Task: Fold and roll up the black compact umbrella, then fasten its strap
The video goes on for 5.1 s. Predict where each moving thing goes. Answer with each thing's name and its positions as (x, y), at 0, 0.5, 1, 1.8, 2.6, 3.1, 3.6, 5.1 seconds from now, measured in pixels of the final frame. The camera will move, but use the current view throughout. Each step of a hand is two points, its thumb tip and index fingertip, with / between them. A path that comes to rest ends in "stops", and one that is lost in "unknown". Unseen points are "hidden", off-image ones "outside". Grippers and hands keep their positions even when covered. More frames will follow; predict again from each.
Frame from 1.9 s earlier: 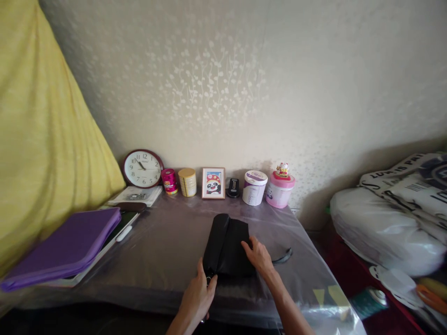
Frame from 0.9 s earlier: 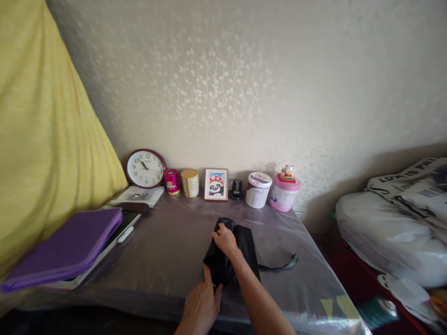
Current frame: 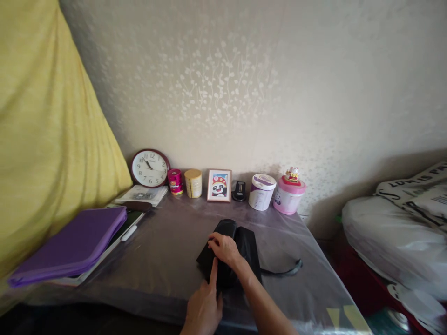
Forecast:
right hand: (212, 242)/(208, 239) (217, 246)/(212, 244) (223, 222)/(220, 222) (255, 248)/(254, 246) (254, 250)/(254, 249) (254, 250)/(254, 250) (249, 241)/(249, 248) (211, 239)/(209, 236)

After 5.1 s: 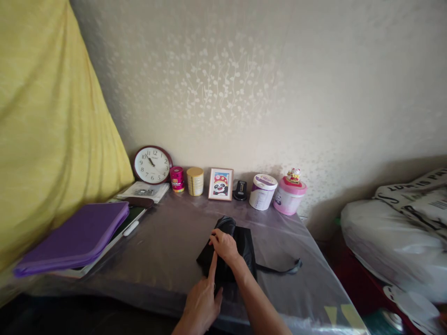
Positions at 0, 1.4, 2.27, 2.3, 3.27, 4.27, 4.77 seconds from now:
right hand: (213, 236)/(210, 233) (254, 228)/(250, 229) (247, 242)/(247, 246) (247, 242)/(247, 247) unknown

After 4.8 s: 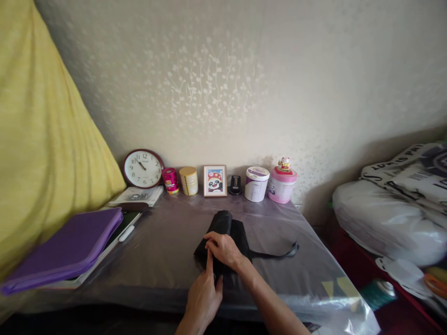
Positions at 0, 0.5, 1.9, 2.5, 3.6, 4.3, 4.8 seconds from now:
black compact umbrella: (222, 242) (218, 242) (220, 244) (219, 253) (218, 255) (227, 252) (228, 249)
left hand: (218, 274)/(208, 251) (217, 274)/(210, 251) (217, 274)/(209, 250) (219, 300)/(211, 268) unknown
right hand: (211, 242)/(204, 237) (218, 233)/(213, 232) (243, 229)/(239, 225) (215, 236)/(225, 224) (219, 237)/(228, 228) (240, 235)/(237, 230) (234, 238)/(242, 228)

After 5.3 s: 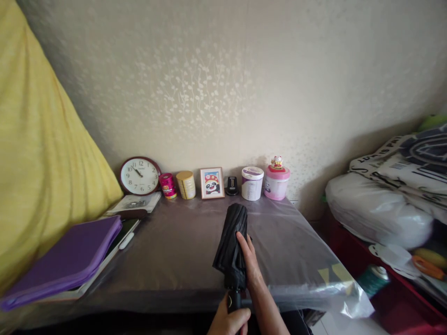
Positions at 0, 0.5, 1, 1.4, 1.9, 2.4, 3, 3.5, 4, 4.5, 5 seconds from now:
black compact umbrella: (232, 248) (235, 252) (232, 254) (232, 256) (232, 257) (233, 260) (232, 251) (231, 255) (228, 255) (233, 251) (234, 248)
left hand: (249, 306)/(249, 301) (247, 307)/(246, 298) (237, 305)/(223, 281) (244, 308)/(238, 288) (243, 303)/(242, 290) (240, 307)/(234, 281) (217, 292)/(215, 257) (220, 286)/(217, 255) (224, 279)/(214, 255) (231, 271)/(223, 250) (231, 272)/(230, 248)
right hand: (240, 236)/(239, 229) (242, 233)/(235, 231) (236, 235)/(238, 230) (235, 237)/(236, 231) (237, 238)/(233, 236) (239, 238)/(234, 238) (232, 238)/(248, 228) (232, 242)/(229, 238) (232, 240)/(229, 241) (238, 241)/(236, 242) (244, 249)/(242, 250)

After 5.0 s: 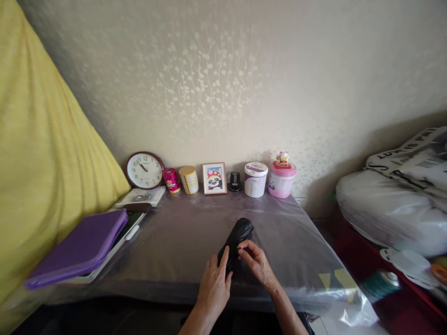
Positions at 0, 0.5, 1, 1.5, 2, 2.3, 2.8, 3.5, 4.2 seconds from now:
black compact umbrella: (232, 248) (233, 249) (231, 250) (229, 253) (234, 246) (234, 244) (233, 244) (235, 244) (225, 238)
left hand: (227, 270)/(228, 247) (227, 272)/(232, 252) (227, 275)/(223, 250) (215, 289)/(212, 262) (219, 277)/(219, 252) (217, 280)/(222, 256) (219, 277)/(219, 254) (218, 273)/(217, 248) (203, 252)/(200, 241)
right hand: (240, 250)/(239, 250) (233, 244)/(232, 244) (230, 240)/(230, 242) (237, 239)/(236, 240) (235, 233)/(233, 232) (228, 236)/(232, 234) (231, 235)/(233, 234) (269, 243)/(266, 241) (267, 247)/(261, 244)

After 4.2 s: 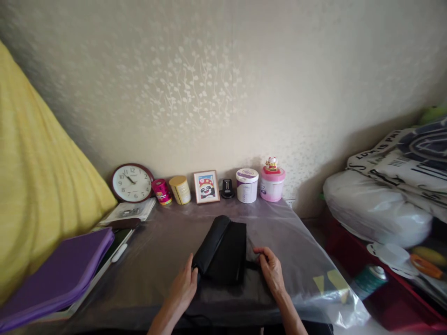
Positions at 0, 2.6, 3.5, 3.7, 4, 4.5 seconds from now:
black compact umbrella: (219, 249) (219, 238) (227, 252) (227, 255) (229, 259) (230, 254)
left hand: (197, 267)/(193, 255) (217, 270)/(215, 269) (211, 284)/(212, 262) (211, 289)/(214, 263) (209, 292)/(211, 258) (209, 298)/(210, 260)
right hand: (261, 254)/(255, 252) (239, 252)/(232, 248) (270, 235)/(268, 236) (242, 229)/(236, 227) (225, 233)/(213, 228) (221, 221)/(217, 225)

